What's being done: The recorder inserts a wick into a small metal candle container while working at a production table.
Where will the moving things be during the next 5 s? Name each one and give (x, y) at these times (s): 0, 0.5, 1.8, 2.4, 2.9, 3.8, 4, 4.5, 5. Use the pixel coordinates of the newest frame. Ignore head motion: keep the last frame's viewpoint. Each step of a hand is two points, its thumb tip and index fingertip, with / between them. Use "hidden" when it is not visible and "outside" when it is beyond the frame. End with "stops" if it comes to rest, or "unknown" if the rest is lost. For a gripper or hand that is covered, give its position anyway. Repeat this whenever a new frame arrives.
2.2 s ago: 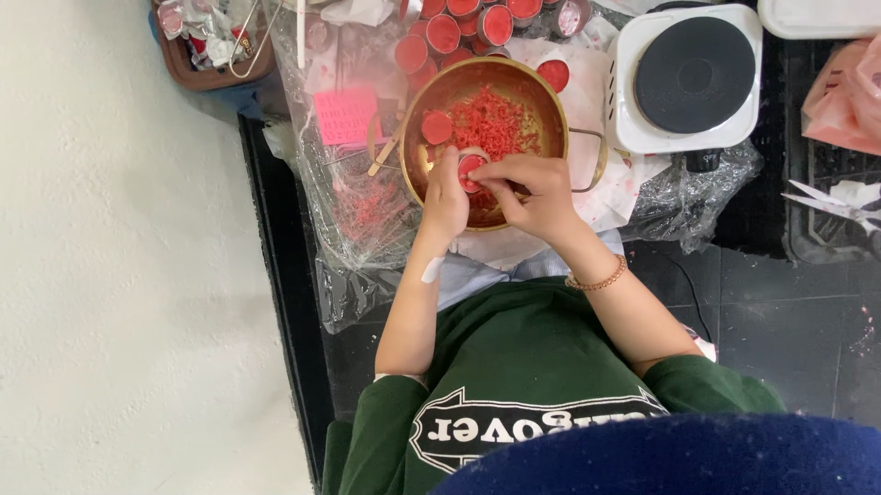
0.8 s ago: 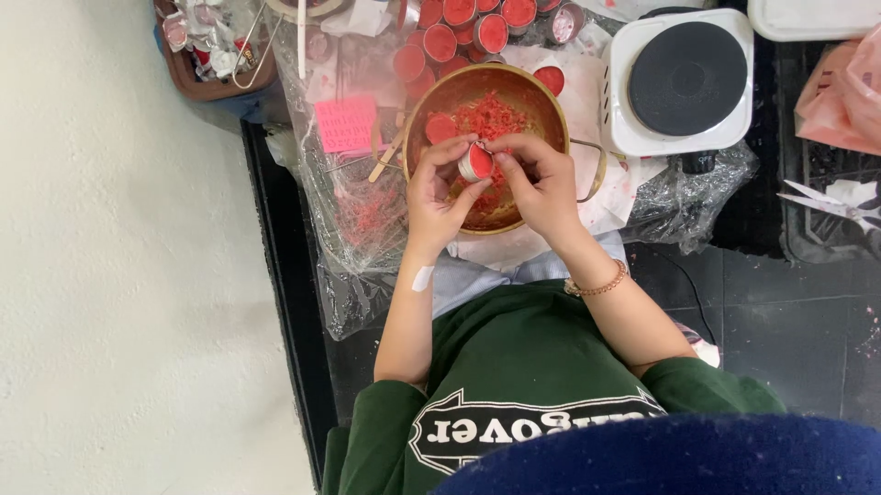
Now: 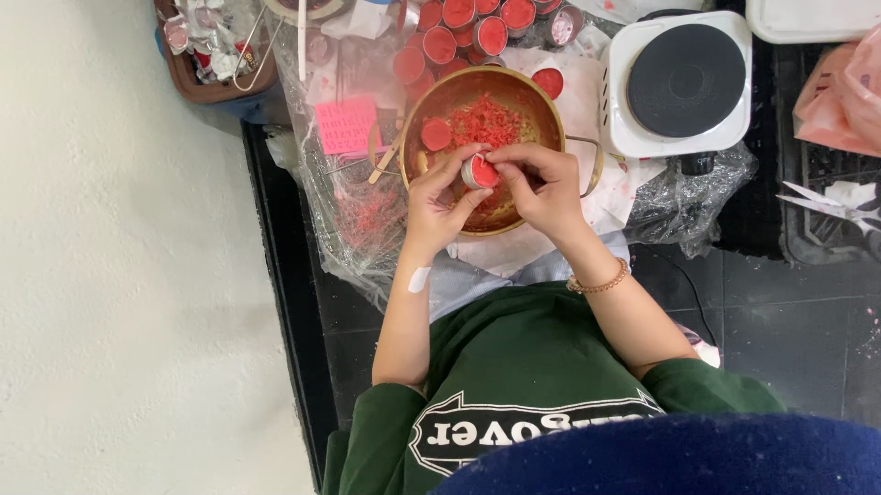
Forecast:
red tealight candle in metal cup: (480, 172) (474, 172) (477, 175) (478, 174) (470, 160) (456, 156) (461, 162) (459, 159) (467, 167)
small thin metal tool: (483, 155) (471, 173) (478, 158) (478, 158) (467, 172) (473, 159) (479, 150) (473, 145) (480, 153)
left hand: (491, 192)/(476, 146) (475, 192)/(476, 150) (470, 184)/(477, 148) (467, 177)/(485, 153) (450, 164)/(477, 153) (444, 169)/(453, 121) (454, 175)/(461, 127) (452, 168)/(461, 135) (459, 168)/(477, 145)
right hand: (502, 164)/(495, 158) (494, 177)/(486, 170) (496, 163)/(490, 159) (498, 161)/(490, 158) (489, 175)/(480, 171) (494, 164)/(489, 154) (497, 157)/(493, 148) (495, 158)/(481, 139) (498, 159)/(498, 154)

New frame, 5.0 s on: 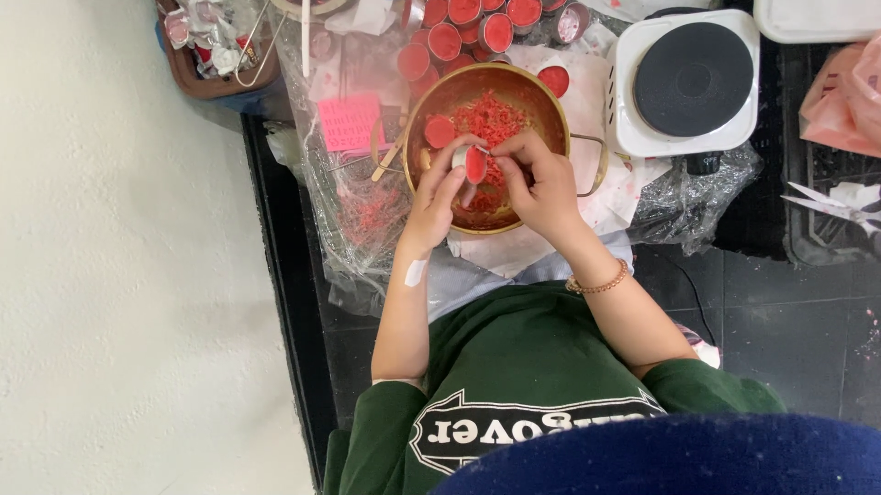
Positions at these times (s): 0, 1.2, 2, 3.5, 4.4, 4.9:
red tealight candle in metal cup: (471, 165) (448, 172) (463, 167) (465, 186) (467, 186) (464, 179)
small thin metal tool: (485, 151) (472, 169) (478, 152) (469, 170) stops
left hand: (463, 167)/(481, 143) (425, 157)/(461, 165) (452, 165)/(471, 151) (443, 155)/(483, 178) (450, 153)/(486, 167) (443, 149)/(482, 171)
right hand: (502, 158)/(503, 153) (492, 174)/(489, 167) (497, 161)/(495, 153) (491, 175)/(484, 168) stops

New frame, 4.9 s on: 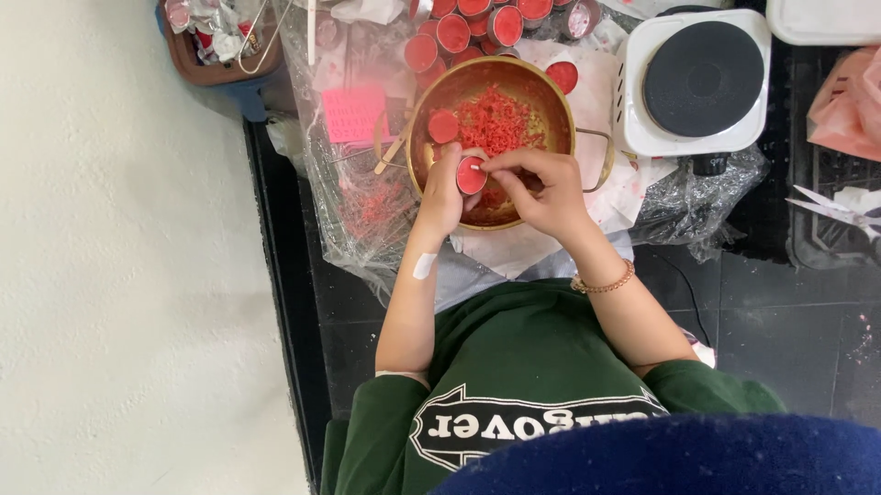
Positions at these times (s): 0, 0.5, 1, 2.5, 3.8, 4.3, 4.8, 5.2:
red tealight candle in metal cup: (471, 175) (470, 178) (474, 181) (455, 147) (461, 162) (467, 172) (470, 187) (465, 160)
small thin metal tool: (476, 168) (481, 161) (482, 161) hidden (480, 154) (481, 158) (474, 169) (491, 153)
left hand: (451, 144)/(489, 167) (453, 151)/(488, 164) (463, 149)/(492, 173) (433, 137)/(466, 131) (436, 155)/(463, 141) (443, 153)/(474, 158) (456, 147)/(490, 169) (443, 145)/(472, 146)
right hand: (499, 170)/(490, 164) (500, 166)/(493, 160) (503, 169)/(497, 165) (520, 161)/(491, 129) (500, 164)/(497, 158) (502, 166)/(496, 162) (496, 176)/(494, 172) (507, 160)/(497, 143)

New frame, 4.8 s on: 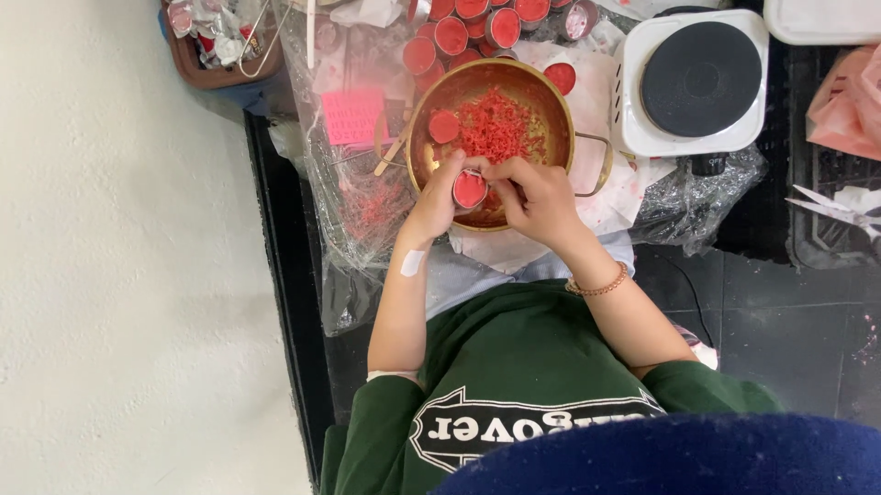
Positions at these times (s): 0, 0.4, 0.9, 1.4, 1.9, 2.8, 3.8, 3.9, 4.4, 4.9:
red tealight candle in metal cup: (469, 190) (464, 163) (469, 166) (473, 168) (464, 165) (465, 167) (468, 188) (470, 190) (468, 170) (468, 157)
small thin metal tool: (474, 172) (490, 156) (482, 155) (476, 161) (480, 153) (479, 153) (475, 168) (477, 171) (490, 166) (503, 162)
left hand: (455, 151)/(489, 172) (442, 148)/(471, 149) (452, 152)/(475, 147) (458, 155)/(490, 150) (439, 150)/(483, 131) (446, 150)/(468, 145) (468, 154)/(474, 195) (473, 155)/(483, 178) (451, 137)/(480, 178) (465, 160)/(461, 137)
right hand: (495, 179)/(493, 175) (506, 163)/(496, 147) (500, 165)/(496, 153) (495, 169)/(491, 162) (499, 165)/(496, 157) (499, 164)/(492, 154) (496, 176)/(489, 171) (494, 179)/(489, 173) (514, 158)/(498, 146) (501, 169)/(496, 142)

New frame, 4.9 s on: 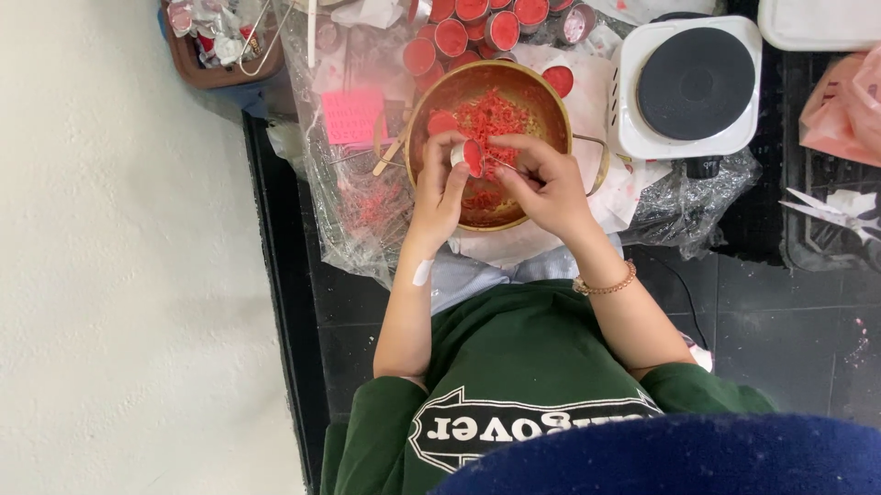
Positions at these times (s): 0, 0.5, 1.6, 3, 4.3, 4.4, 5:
red tealight candle in metal cup: (467, 158) (472, 162) (466, 157) (479, 167) (478, 164) (480, 166) (449, 127)
small thin metal tool: (501, 164) (499, 164) (508, 158) (482, 153) (477, 166) (478, 169) (518, 164)
left hand: (464, 161)/(460, 139) (472, 165)/(470, 142) (465, 165)/(461, 133) (490, 188)/(471, 151) (485, 189)/(475, 148) (487, 191)/(475, 149) (456, 157)/(433, 117)
right hand: (500, 171)/(495, 144) (496, 170)/(497, 157) (504, 160)/(511, 152) (503, 161)/(496, 153) (502, 172)/(492, 166) (503, 175)/(492, 168) (529, 167)/(527, 163)

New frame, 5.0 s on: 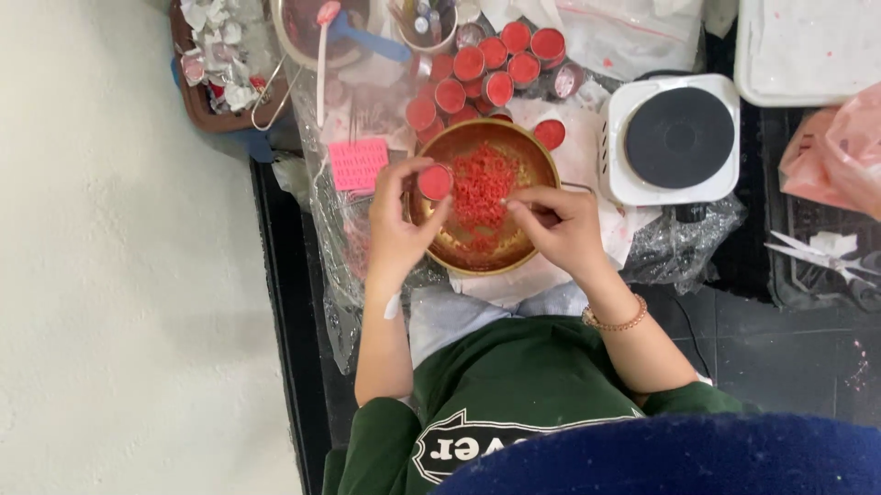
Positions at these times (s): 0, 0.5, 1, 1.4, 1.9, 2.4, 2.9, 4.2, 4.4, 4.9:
red tealight candle in metal cup: (435, 182) (427, 84) (444, 82) stops
red tealight candle in metal cup: (549, 135) (549, 135) (557, 122) (565, 104) (484, 180) (493, 210) (483, 215) (476, 230) (474, 230) (476, 216)
small thin metal tool: (505, 202) (503, 225) (511, 225) (511, 218) (511, 216) (511, 215) hidden (496, 224) stops
left hand: (447, 197)/(424, 162) (437, 122)/(417, 83) (571, 132)/(561, 99) (572, 129)/(569, 90) (497, 198)/(488, 161) (514, 224)/(503, 191) (495, 226)/(492, 194) (483, 234)/(483, 231) (482, 233)/(485, 224) (477, 235)/(485, 197)
right hand: (515, 205)/(513, 201) (500, 229)/(518, 219) (511, 229)/(519, 224) (518, 227)/(529, 217) (531, 201)/(526, 189) (528, 220)/(521, 213) (516, 228)/(518, 216) (511, 229)/(507, 225) stops

